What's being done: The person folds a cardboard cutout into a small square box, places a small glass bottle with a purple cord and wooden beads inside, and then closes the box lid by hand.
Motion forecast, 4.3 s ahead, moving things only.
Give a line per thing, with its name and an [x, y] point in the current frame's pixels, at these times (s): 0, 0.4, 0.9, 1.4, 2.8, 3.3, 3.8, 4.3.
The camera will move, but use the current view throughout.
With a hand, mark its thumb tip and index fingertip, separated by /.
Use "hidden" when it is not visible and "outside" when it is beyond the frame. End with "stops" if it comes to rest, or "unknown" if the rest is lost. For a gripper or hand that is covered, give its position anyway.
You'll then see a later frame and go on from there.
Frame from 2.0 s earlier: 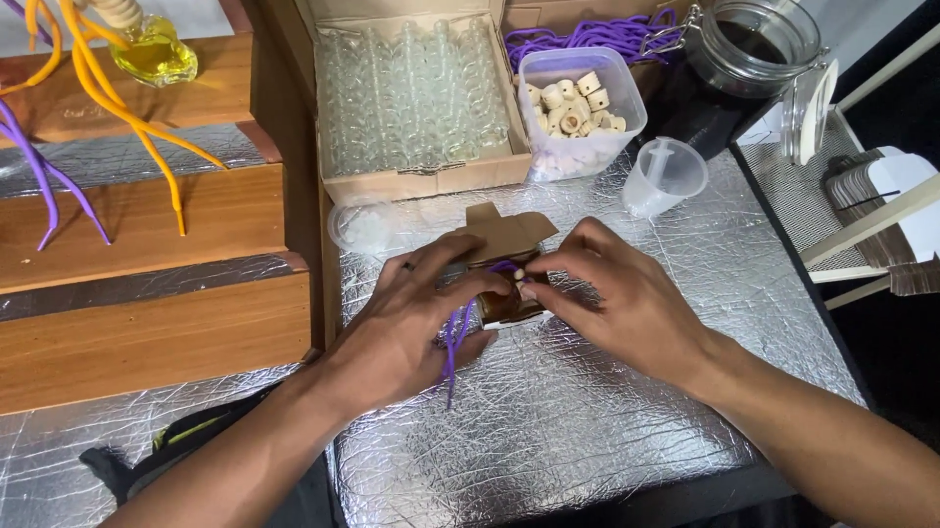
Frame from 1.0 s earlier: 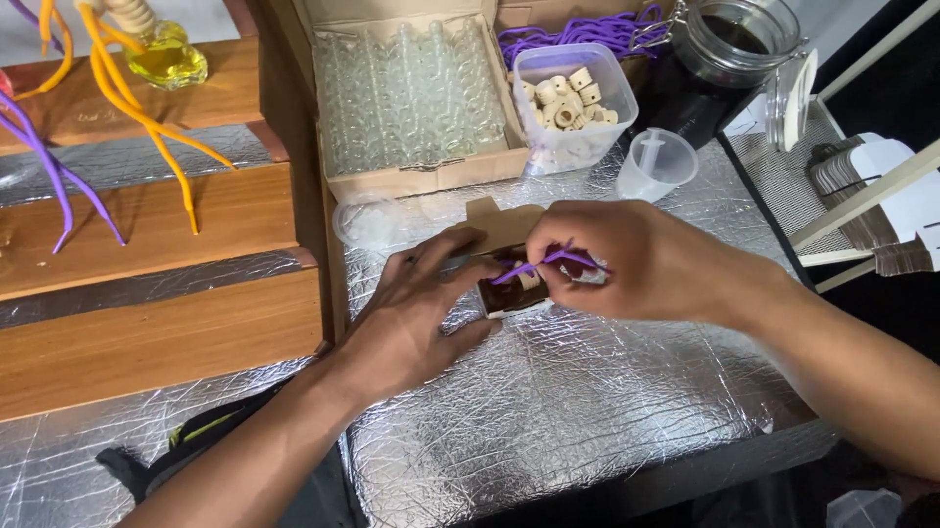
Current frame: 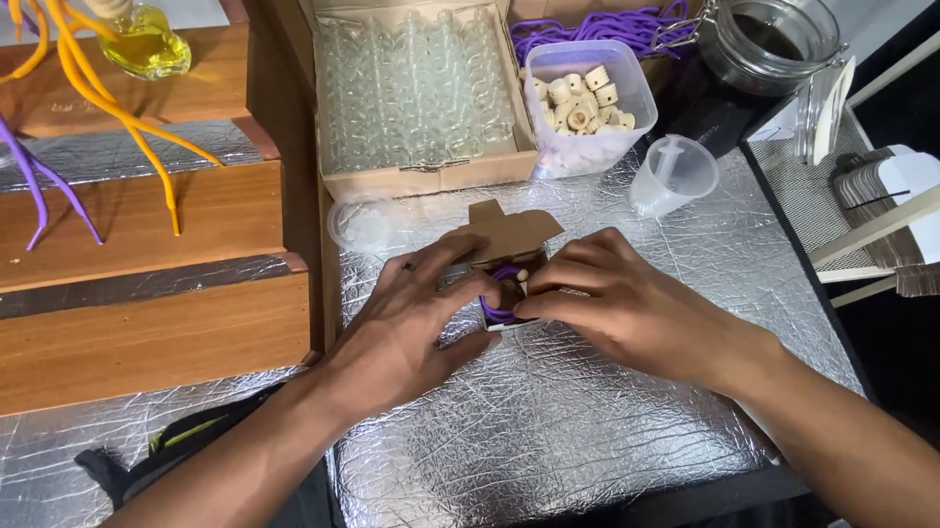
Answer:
small glass bottle with purple cord and wooden cap: [508, 295] [509, 292] [511, 291] [518, 289] [515, 292] [520, 291] [521, 287] [528, 287]
left hand: [496, 345]/[499, 305] [496, 346]/[499, 304] [495, 347]/[496, 306] [493, 341]/[524, 291] [479, 342]/[524, 311] [477, 337]/[536, 312] [474, 336]/[539, 313] [498, 338]/[538, 302]
right hand: [561, 333]/[518, 317] [543, 333]/[497, 310] [534, 335]/[495, 303] [573, 326]/[541, 301] [553, 297]/[565, 314] [541, 267]/[558, 288] [569, 300]/[555, 302] [580, 297]/[564, 265]

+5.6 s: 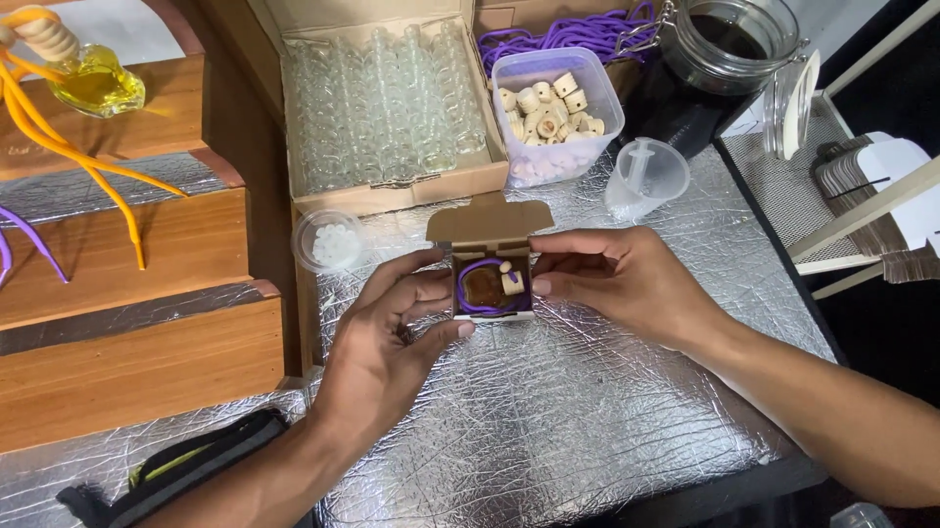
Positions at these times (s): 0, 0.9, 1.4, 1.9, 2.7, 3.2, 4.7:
small glass bottle with purple cord and wooden cap: [491, 285] [488, 287] [488, 289] [488, 292] [479, 304] [491, 292] [489, 289]
left hand: [469, 330]/[467, 297] [469, 330]/[449, 288] [464, 333]/[419, 235] [475, 337]/[446, 282] [470, 328]/[444, 268] [479, 339]/[429, 258] [474, 334]/[449, 273]
right hand: [546, 294]/[529, 243] [540, 291]/[516, 255] [540, 296]/[515, 234] [538, 294]/[514, 252] [538, 287]/[529, 251] [542, 281]/[529, 244] [533, 262]/[527, 252]

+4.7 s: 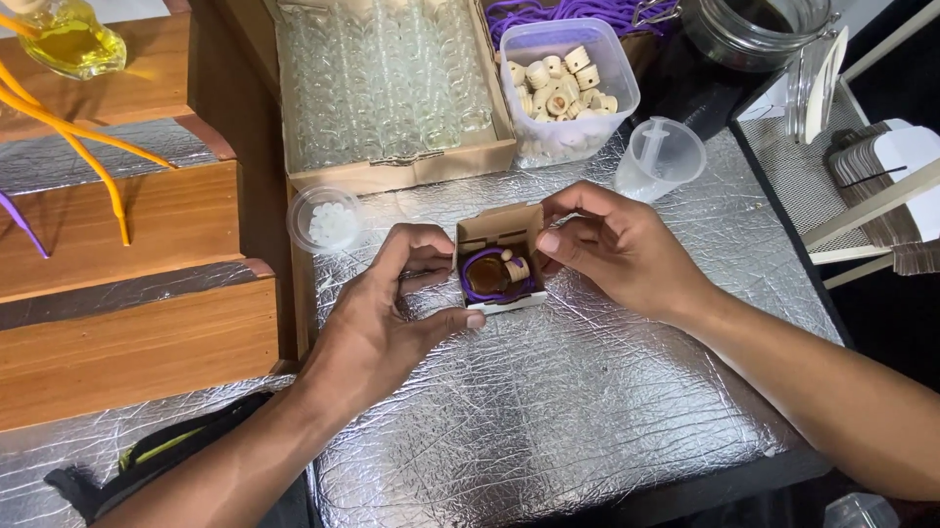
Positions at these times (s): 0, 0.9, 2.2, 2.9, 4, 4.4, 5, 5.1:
right hand: [542, 246]/[536, 236] [547, 262]/[537, 237] [536, 302]/[518, 248] [537, 310]/[513, 269] [546, 307]/[508, 284] [541, 322]/[498, 304] [524, 323]/[491, 271] [527, 311]/[503, 258]

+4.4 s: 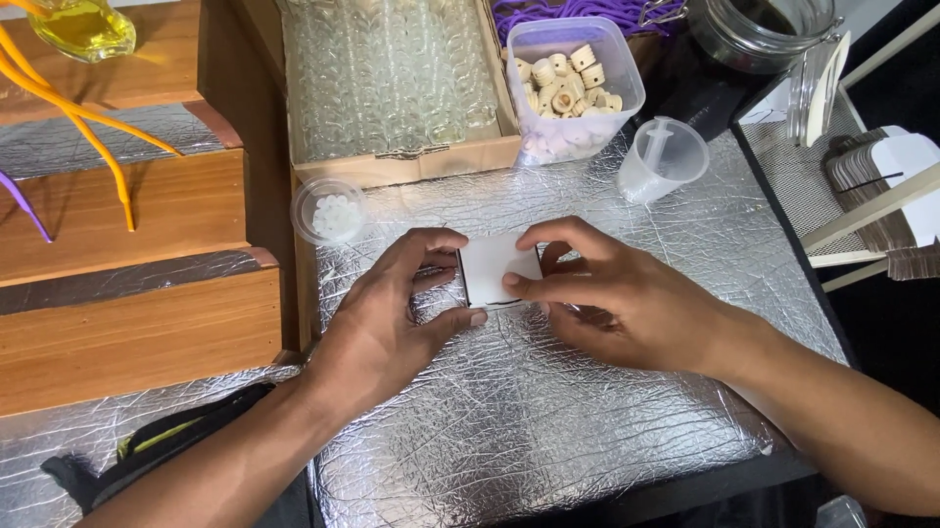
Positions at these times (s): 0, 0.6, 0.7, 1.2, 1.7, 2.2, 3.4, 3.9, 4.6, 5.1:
small white cardboard box with brown interior: [499, 270] [502, 270] [503, 270] [504, 281] [505, 283] [512, 281] [498, 290] [490, 263] [490, 268] [496, 277]
left hand: [483, 321]/[468, 250] [477, 301]/[457, 259] [473, 299]/[465, 265] [488, 339]/[478, 272] [455, 314]/[471, 279] [481, 330]/[475, 271] [469, 332]/[484, 231] [481, 327]/[454, 221] [491, 334]/[454, 221] [496, 350]/[461, 230]
right hand: [545, 318]/[503, 299] [527, 319]/[497, 266] [530, 307]/[509, 253] [535, 313]/[533, 248] [533, 329]/[539, 261] [537, 325]/[548, 254] [554, 290]/[547, 248] [527, 325]/[519, 211] [530, 330]/[527, 213] [529, 337]/[521, 217]

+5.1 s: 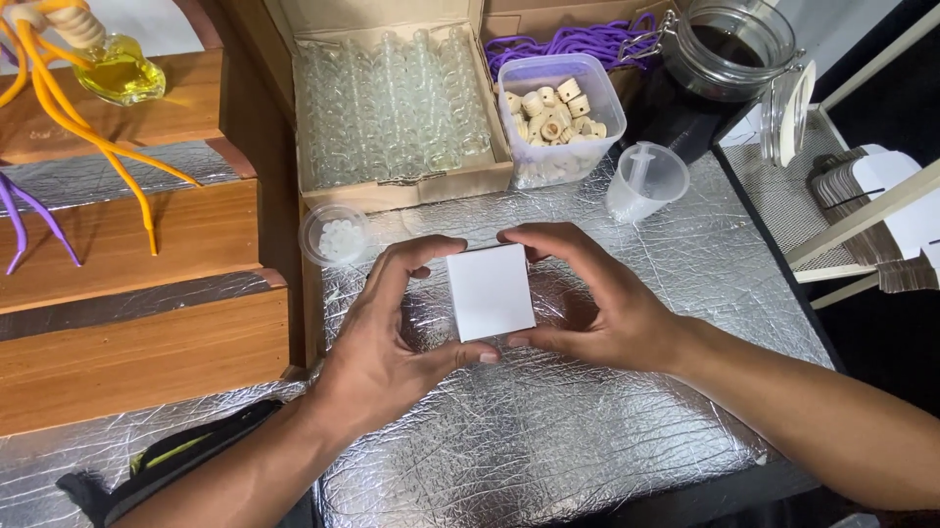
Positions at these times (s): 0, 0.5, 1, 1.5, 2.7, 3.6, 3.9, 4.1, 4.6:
left hand: [489, 360]/[456, 249] [489, 341]/[454, 240] [458, 338]/[474, 245] [488, 342]/[485, 289] [470, 326]/[464, 268] [459, 328]/[468, 284] [444, 317]/[447, 269] [455, 320]/[458, 263] [461, 323]/[471, 280]
right hand: [522, 349]/[511, 236] [521, 346]/[519, 238] [536, 317]/[531, 262] [530, 337]/[531, 276] [525, 329]/[528, 272] [521, 332]/[524, 275] [529, 326]/[530, 266] [531, 328]/[538, 273] [523, 346]/[523, 277]

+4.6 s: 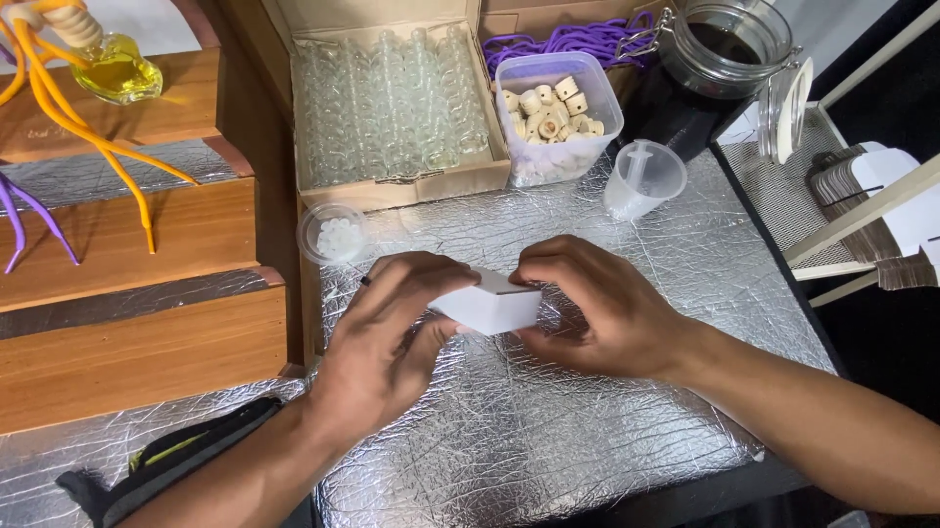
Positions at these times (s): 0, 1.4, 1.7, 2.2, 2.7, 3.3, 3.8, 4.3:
small white cardboard box with brown interior: [488, 301] [493, 292] [485, 288] [490, 295] [490, 268] [483, 259] [477, 250] [475, 252]
left hand: [457, 322]/[467, 279] [450, 322]/[454, 266] [475, 325]/[475, 271] [474, 329]/[473, 278] [460, 312]/[456, 267] [422, 305]/[427, 238] [451, 283]/[419, 231] [446, 283]/[448, 254]
right hand: [520, 344]/[520, 275] [534, 326]/[533, 267] [526, 325]/[528, 270] [522, 335]/[518, 281] [546, 279]/[519, 220] [527, 287]/[506, 226] [525, 282]/[511, 202] [520, 290]/[507, 220]

